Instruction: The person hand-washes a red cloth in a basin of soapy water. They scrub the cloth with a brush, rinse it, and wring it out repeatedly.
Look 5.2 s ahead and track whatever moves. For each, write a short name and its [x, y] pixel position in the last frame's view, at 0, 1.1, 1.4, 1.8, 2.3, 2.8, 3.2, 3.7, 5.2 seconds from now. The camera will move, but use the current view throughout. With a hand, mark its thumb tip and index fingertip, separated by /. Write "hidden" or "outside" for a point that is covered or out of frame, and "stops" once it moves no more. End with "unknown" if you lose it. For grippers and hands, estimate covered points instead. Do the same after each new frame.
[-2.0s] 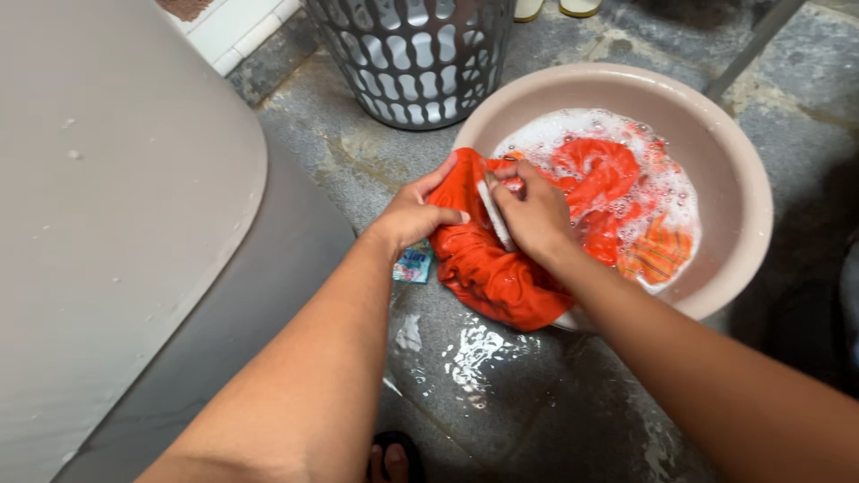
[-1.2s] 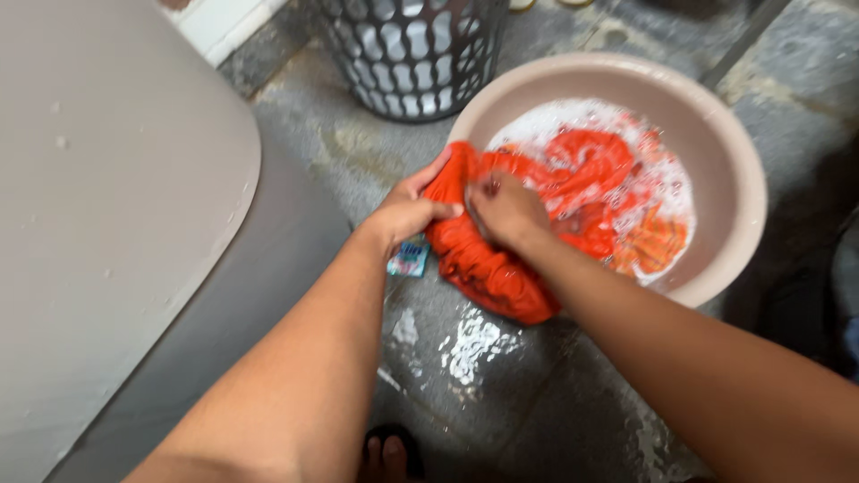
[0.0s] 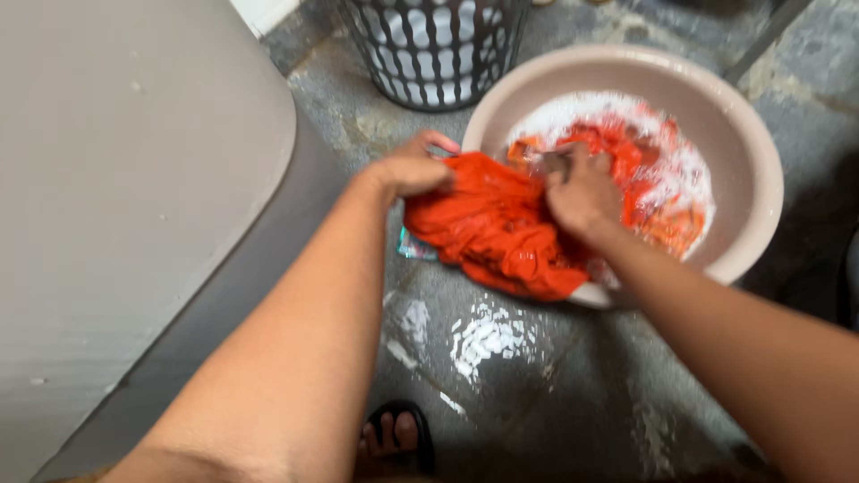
red cloth: [503, 221] [505, 243] [502, 212] [510, 196] [537, 203] [548, 209] [520, 238] [514, 249] [510, 249]
wooden scrub brush: [561, 169] [569, 158] [721, 83] [699, 41] [610, 163] [635, 155] [501, 192] [497, 180] [558, 174]
left hand: [449, 187]/[452, 164] [473, 218]/[475, 215] [471, 171]/[473, 175] [436, 116]/[387, 138] [493, 211]/[485, 199] [508, 236]/[493, 202] [463, 224]/[431, 220] [466, 205]/[455, 189] [488, 192]/[486, 182]
right hand: [542, 171]/[564, 157] [558, 184]/[580, 160] [685, 110]/[740, 91] [657, 71]/[676, 69] [582, 192]/[609, 186] [623, 178]/[657, 165] [496, 200]/[507, 188] [495, 186]/[500, 168] [559, 159]/[572, 142]

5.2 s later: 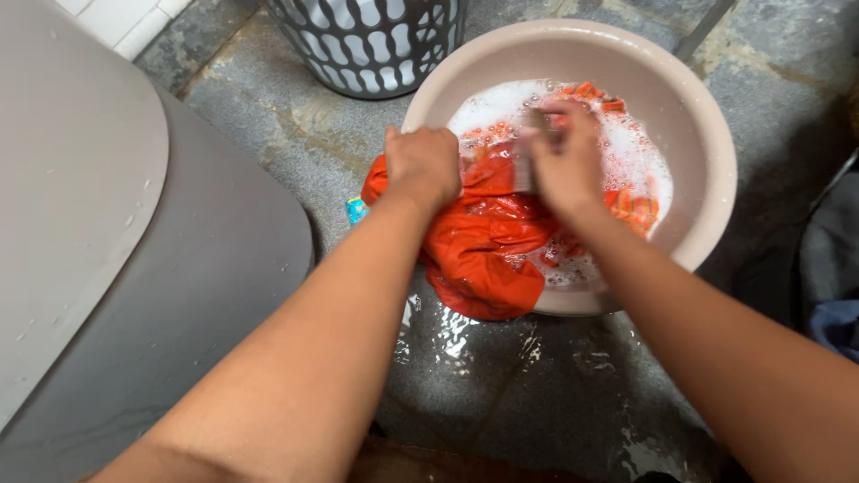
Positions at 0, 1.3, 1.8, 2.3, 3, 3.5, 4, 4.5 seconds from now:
red cloth: [483, 235] [471, 235] [495, 214] [490, 229] [532, 68] [501, 144] [519, 172] [510, 162]
wooden scrub brush: [532, 150] [469, 163] [605, 127] [575, 166] [729, 57] [560, 155] [587, 203] [532, 203]
left hand: [456, 174]/[454, 163] [437, 176]/[409, 153] [421, 181]/[410, 169] [448, 241]/[435, 188] [409, 59]/[400, 17] [446, 220]/[453, 203] [442, 187]/[428, 165] [468, 218]/[441, 151]
right hand: [532, 134]/[545, 113] [459, 175]/[461, 147] [569, 147]/[606, 115] [565, 197]/[597, 177] [671, 76]/[706, 55] [525, 164]/[538, 170] [581, 231]/[587, 221] [539, 230]/[548, 192]

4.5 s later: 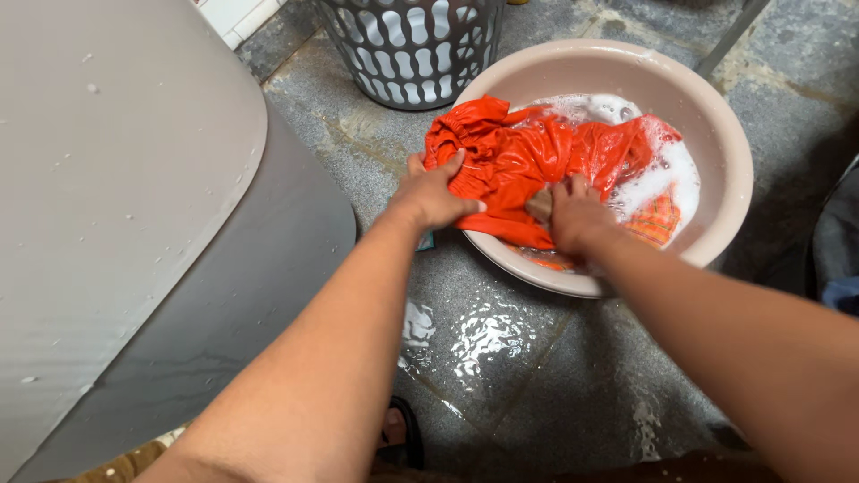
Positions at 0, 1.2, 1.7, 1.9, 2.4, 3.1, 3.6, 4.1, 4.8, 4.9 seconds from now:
red cloth: [523, 164] [508, 173] [505, 171] [503, 172] [499, 165] [496, 166] [518, 161] [522, 142] [501, 176] [505, 167]
wooden scrub brush: [544, 205] [553, 215] [540, 206] [573, 204] [534, 210] [577, 191] [630, 182] [674, 124] [548, 209] [580, 195]
left hand: [486, 211]/[461, 151] [411, 149]/[419, 140] [419, 162]/[420, 157] [420, 172]/[428, 163] [433, 159]/[425, 150] [412, 160]/[417, 149] [454, 173]/[449, 161] [419, 138]/[403, 135] [439, 186]/[421, 168] [438, 178]/[419, 159]
right hand: [550, 230]/[559, 195] [531, 206]/[550, 177] [519, 206]/[532, 188] [554, 192]/[578, 181] [520, 210]/[526, 196] [567, 163]/[566, 181] [607, 198]/[634, 196] [651, 128]/[661, 109] [539, 210]/[549, 200] [567, 188]/[588, 170]

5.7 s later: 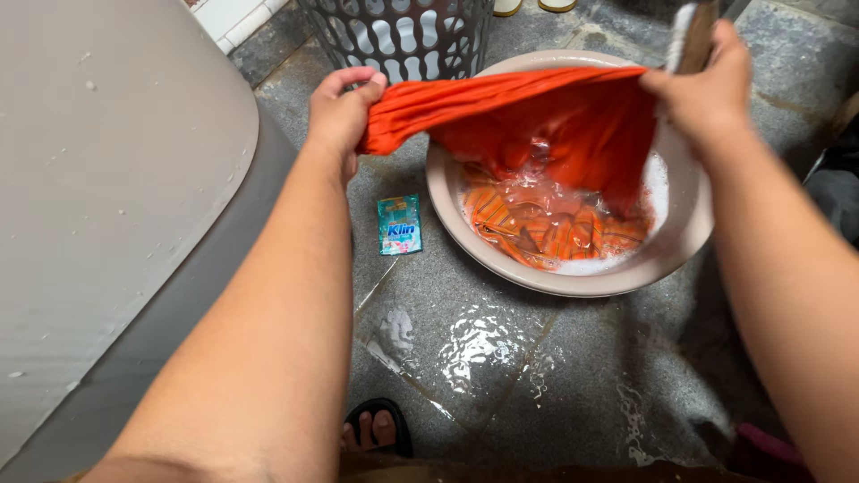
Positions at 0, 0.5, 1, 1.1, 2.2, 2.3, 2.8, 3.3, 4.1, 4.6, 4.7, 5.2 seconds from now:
red cloth: [537, 121] [519, 197] [522, 179] [524, 183] [514, 193] [513, 184] [490, 188] [507, 189] [502, 207] [500, 210] [489, 200] [485, 189]
wooden scrub brush: [690, 43] [635, 170] [558, 212] [556, 225] [573, 201] [537, 222] [552, 218] [520, 227] [567, 227] [546, 217] [535, 193] [533, 184]
left hand: [376, 87]/[370, 82] [444, 183]/[433, 177] [504, 223]/[494, 202] [502, 216]/[499, 201] [495, 174]/[476, 154] [489, 187]/[474, 167] [438, 133]/[430, 133] [458, 206]/[440, 209] [442, 188]/[450, 211] [448, 194]/[435, 199] [434, 183]/[430, 192] [431, 175]/[431, 179]
right hand: [652, 81]/[685, 51] [607, 199]/[630, 179] [562, 251]/[561, 209] [563, 252]/[561, 213] [569, 245]/[572, 192] [540, 262]/[544, 219] [557, 263]/[541, 241] [508, 265]/[507, 237] [546, 222]/[572, 236] [528, 227]/[536, 202] [516, 206]/[532, 171] [513, 188]/[526, 171]

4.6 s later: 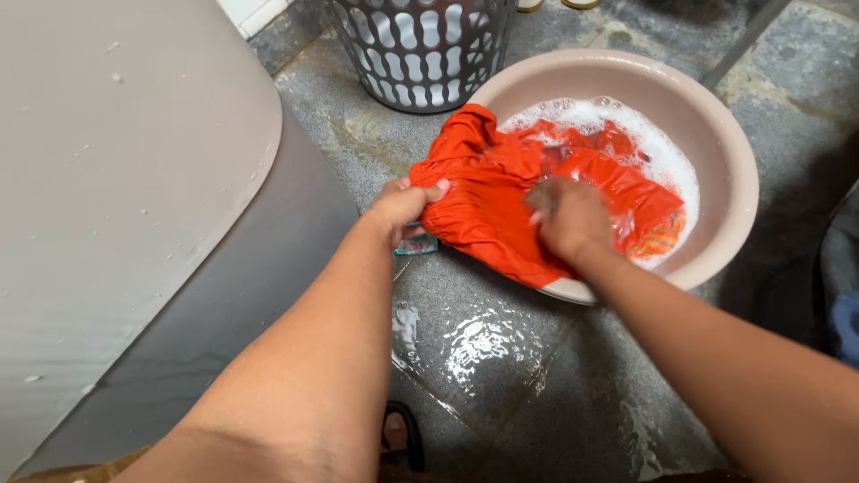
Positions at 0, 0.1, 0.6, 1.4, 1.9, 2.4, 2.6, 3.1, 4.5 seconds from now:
red cloth: [499, 195] [489, 185] [484, 174] [482, 176] [492, 165] [481, 173] [481, 177] [470, 165] [465, 171]
wooden scrub brush: [546, 201] [535, 176] [532, 168] [497, 211] [471, 191] [527, 208] [529, 238] [493, 206] [550, 203]
left hand: [446, 180]/[434, 186] [432, 169]/[428, 179] [428, 161]/[429, 165] [463, 197]/[450, 212] [428, 143]/[417, 134] [446, 170]/[426, 180] [447, 170]/[423, 173] [435, 165]/[428, 168] [393, 132]/[400, 140]
right hand: [528, 212]/[535, 186] [516, 190]/[531, 154] [512, 172]/[525, 155] [486, 212]/[481, 195] [461, 195]/[461, 159] [518, 208]/[521, 183] [512, 244]/[506, 225] [478, 211]/[480, 197] [548, 218]/[540, 195]

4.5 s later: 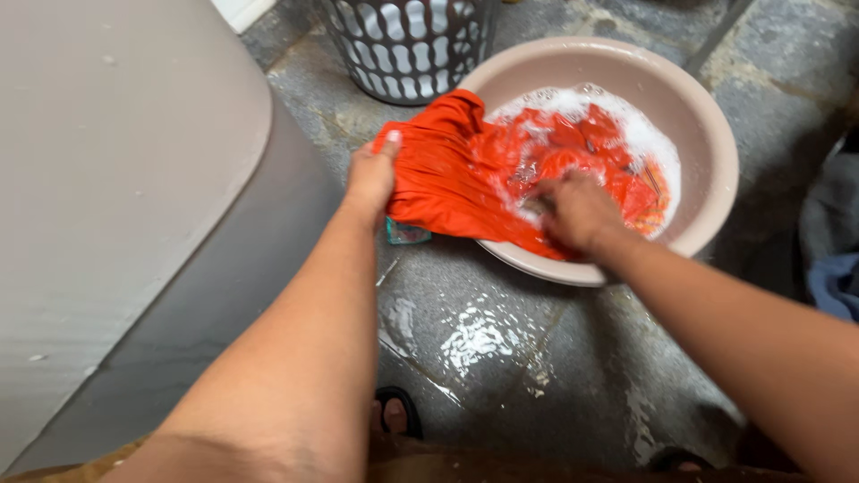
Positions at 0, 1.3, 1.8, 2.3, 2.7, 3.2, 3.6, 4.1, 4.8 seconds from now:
red cloth: [463, 174] [492, 171] [481, 185] [468, 201] [467, 197] [463, 189] [469, 190] [453, 177] [463, 172]
wooden scrub brush: [546, 205] [548, 192] [511, 161] [470, 138] [485, 162] [464, 144] [504, 176] [511, 228] [496, 220]
left hand: [393, 137]/[399, 145] [498, 93]/[493, 108] [448, 149]/[420, 167] [426, 155]/[420, 156] [414, 155]/[413, 161] [418, 147]/[413, 165] [424, 156]/[412, 169] [407, 154]/[394, 163] [448, 195]/[416, 180]
right hand: [544, 220]/[536, 198] [542, 231]/[529, 204] [500, 112]/[493, 132] [463, 156]/[467, 122] [474, 172]/[475, 144] [460, 171]/[456, 143] [482, 188]/[477, 152] [511, 240]/[476, 212] [498, 214]/[484, 195]

